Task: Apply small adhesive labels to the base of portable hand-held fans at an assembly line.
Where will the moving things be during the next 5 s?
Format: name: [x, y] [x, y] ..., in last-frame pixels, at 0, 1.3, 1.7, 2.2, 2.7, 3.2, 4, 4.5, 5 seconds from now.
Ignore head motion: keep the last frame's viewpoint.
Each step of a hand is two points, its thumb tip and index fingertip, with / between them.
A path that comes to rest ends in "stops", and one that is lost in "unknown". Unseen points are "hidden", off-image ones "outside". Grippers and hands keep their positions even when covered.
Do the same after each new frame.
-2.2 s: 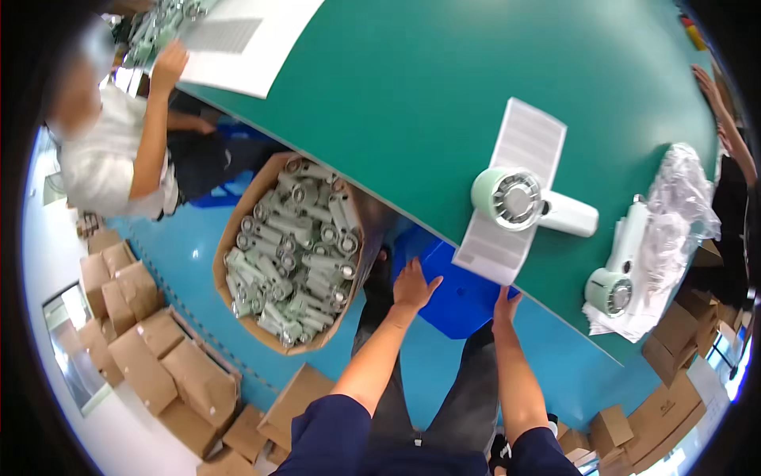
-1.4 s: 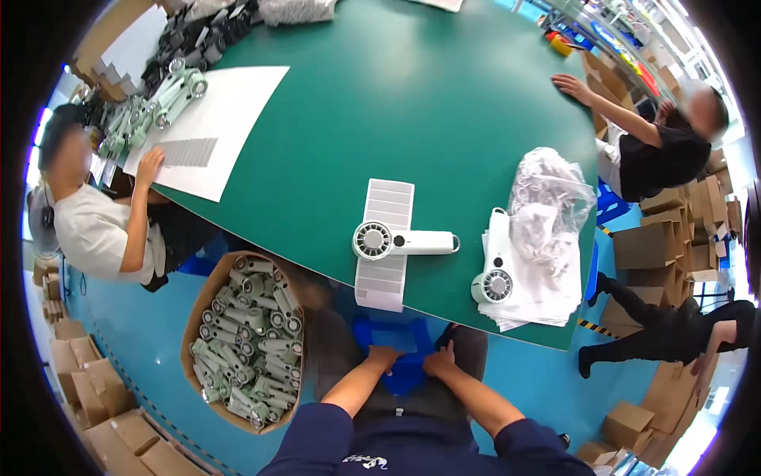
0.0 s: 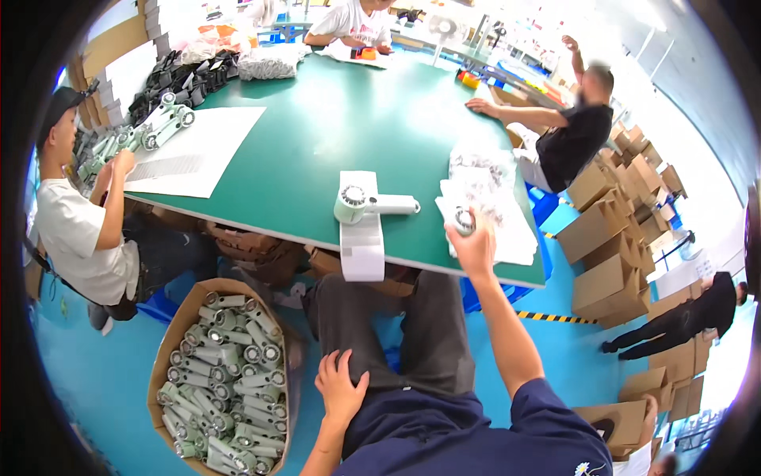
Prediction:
blue plastic stool: [391, 357] hidden hidden [338, 399] [313, 368] hidden hidden [341, 311] [341, 311]
mint green handheld fan: [460, 214] [402, 127] [381, 109] [367, 110] stops
mint green handheld fan: [369, 203] [369, 203] [369, 203] [369, 203] [381, 213] [370, 195] [378, 179] [351, 201] [409, 284]
long strip of adhesive labels: [360, 226] [360, 226] [360, 226] [360, 226] [360, 226] [360, 226] [360, 226] [325, 238] [346, 212]
left hand: [365, 378]/[347, 353] [302, 405]/[296, 406] [342, 413]/[348, 415] [347, 379]/[352, 382] [330, 369]/[336, 374] [292, 376]/[303, 375] [357, 295]/[330, 267] [291, 280]/[282, 279] [364, 187]/[365, 184]
right hand: [447, 229]/[472, 206] [395, 143]/[413, 125] [370, 110]/[397, 100] [409, 234]/[402, 178] [406, 231]/[391, 200] [383, 214]/[381, 185] [391, 197]/[393, 179] [367, 220]/[355, 193] [413, 317]/[410, 294]

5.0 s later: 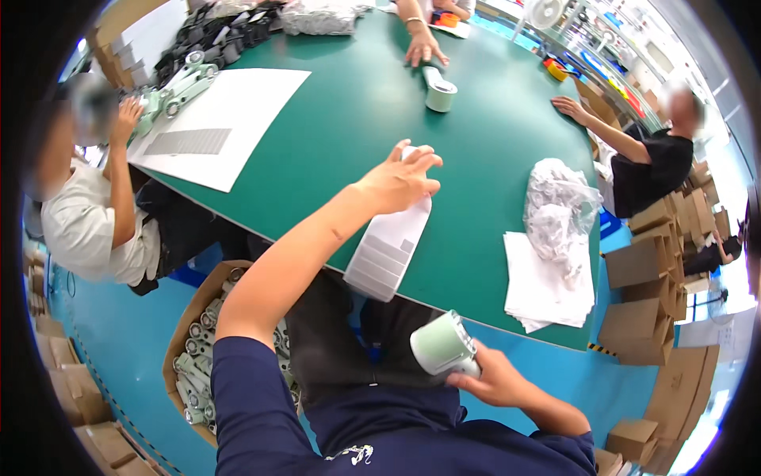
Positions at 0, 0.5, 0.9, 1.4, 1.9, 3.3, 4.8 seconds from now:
mint green handheld fan: [449, 349] [455, 216] [459, 184] [455, 179] [453, 191] [456, 206] [456, 206]
long strip of adhesive labels: [395, 228] [427, 241] [426, 226] [430, 219] [433, 218] [426, 231] [426, 231]
mint green handheld fan: hidden hidden hidden hidden hidden [252, 335] [302, 381]
left hand: [421, 194]/[424, 191] [436, 195]/[453, 165] [450, 169]/[456, 141] [449, 130]/[449, 102] [421, 304]/[436, 272] [234, 329]/[214, 330] [273, 359]/[275, 370]
right hand: [444, 378]/[448, 343] [456, 239]/[465, 216] [458, 209]/[467, 189] [461, 206]/[466, 180] [461, 211]/[467, 187] [377, 365]/[370, 351] [321, 323]/[319, 321]

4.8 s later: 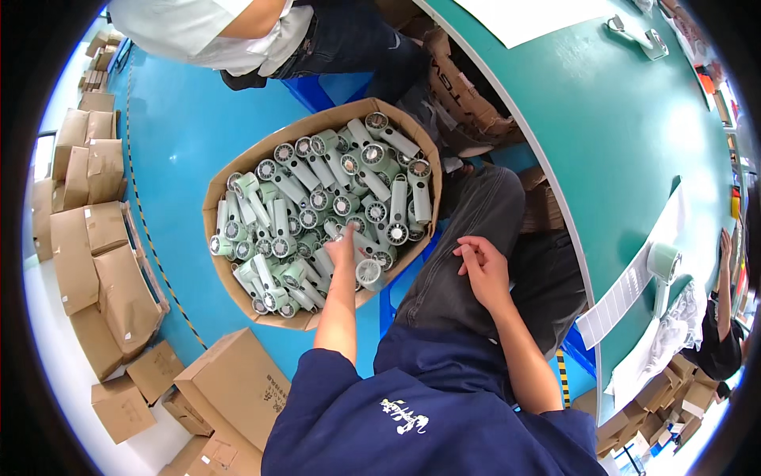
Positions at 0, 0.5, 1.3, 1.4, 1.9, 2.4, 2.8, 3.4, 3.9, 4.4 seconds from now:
mint green handheld fan: [363, 262] [364, 261] [543, 372] [551, 368] [568, 386] [580, 374] [547, 362] [551, 358] [547, 349] [536, 340]
mint green handheld fan: hidden [343, 230] [489, 367] [483, 357] [518, 376] [527, 394] [524, 382] [527, 376] [528, 361] [520, 367]
left hand: [348, 224]/[340, 233] [356, 229]/[342, 223] [497, 377]/[507, 357] [486, 367]/[491, 348] [526, 388]/[546, 387] [532, 394]/[570, 364] [531, 376]/[559, 333] [518, 407]/[555, 353] [524, 383]/[557, 329] [519, 360]/[561, 329]
right hand: [463, 247]/[458, 240] [467, 248]/[461, 240] [560, 390]/[568, 343] [560, 388]/[570, 340] [579, 410]/[568, 378] [596, 387]/[594, 355] [562, 371]/[554, 345] [534, 377]/[561, 354] [538, 362]/[577, 332] [592, 310]/[615, 285]

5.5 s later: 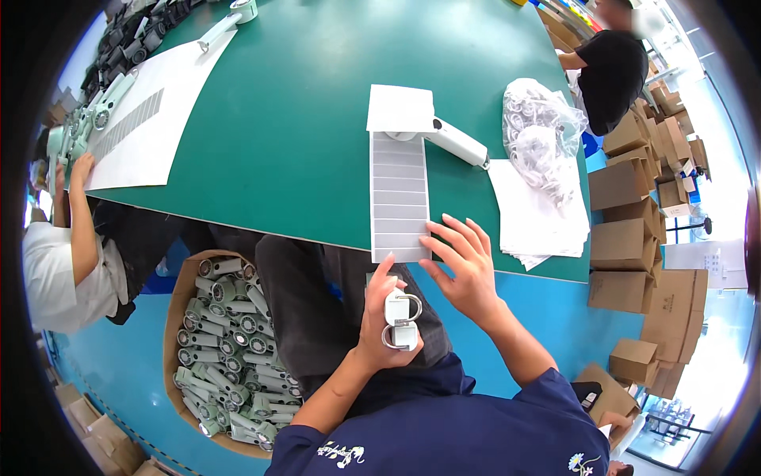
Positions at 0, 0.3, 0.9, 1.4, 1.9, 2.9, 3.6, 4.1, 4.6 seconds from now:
mint green handheld fan: [397, 305] [403, 294] [401, 288] [400, 282] [399, 282] [402, 305] stops
mint green handheld fan: [403, 334] [408, 326] [405, 320] [404, 313] [402, 313] [413, 336] stops
small gray adhesive label: hidden hidden hidden [423, 253] [422, 257] [406, 308] stops
left hand: [410, 327]/[393, 279] [411, 321]/[402, 272] [409, 317]/[399, 264] [414, 316]/[397, 260] [410, 315]/[395, 258] [428, 329]/[400, 284] [431, 327]/[404, 283] stops
right hand: [425, 261]/[426, 240] [423, 261]/[425, 246] [424, 264]/[428, 249] [423, 263]/[422, 249] [424, 267]/[428, 260] [417, 314]/[412, 304] stops

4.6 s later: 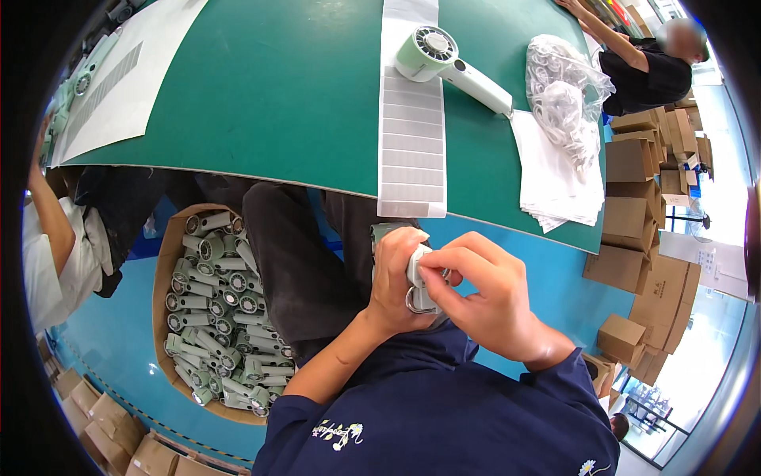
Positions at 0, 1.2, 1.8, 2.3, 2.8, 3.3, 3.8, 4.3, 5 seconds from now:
mint green handheld fan: [415, 262] [419, 263] [419, 264] [420, 264] [420, 263] [422, 267] [340, 219] outside outside
mint green handheld fan: [423, 297] [426, 298] [423, 299] [424, 299] [423, 298] [425, 302] [353, 281] outside outside
left hand: [445, 291]/[419, 238] [446, 290]/[415, 239] [449, 292]/[415, 236] [448, 288]/[418, 236] [449, 290]/[417, 235] [441, 284]/[416, 237] [370, 255]/[332, 151] outside outside
right hand: [430, 270]/[431, 262] [452, 303]/[450, 297] [446, 306]/[441, 297] [444, 307]/[441, 296] [442, 306]/[438, 293] [432, 289]/[440, 255] [439, 255]/[429, 257] [394, 262]/[398, 245] [420, 232]/[419, 235]

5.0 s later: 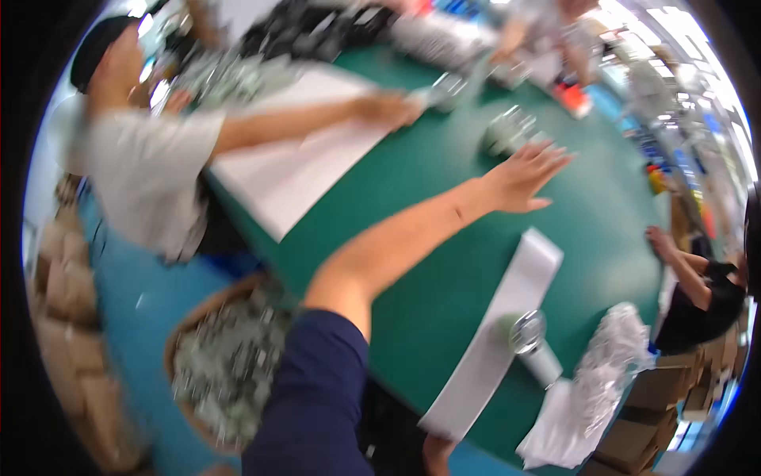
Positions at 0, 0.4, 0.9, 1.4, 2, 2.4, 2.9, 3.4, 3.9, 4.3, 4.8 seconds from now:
pair of mint green handheld fans: hidden hidden hidden [289, 356] [315, 355] [311, 353] [274, 369] outside [420, 467] [411, 457] [413, 460]
left hand: [538, 210]/[566, 160] [257, 365]/[250, 356] [317, 344]/[306, 329] [292, 362]/[280, 344] [321, 369]/[311, 345] [311, 364]/[322, 348] [261, 371]/[260, 354] outside/[430, 468] [421, 475]/[430, 451] [409, 472]/[415, 461] [417, 475]/[437, 464]
right hand: [439, 415]/[438, 416] [462, 418]/[456, 420] [460, 413]/[455, 414] [461, 410]/[456, 411] [461, 412]/[454, 413] [454, 415]/[448, 418] [426, 462]/[427, 459] [445, 427]/[456, 416] outside/[435, 456] [413, 468]/[433, 443] [427, 467]/[449, 446]

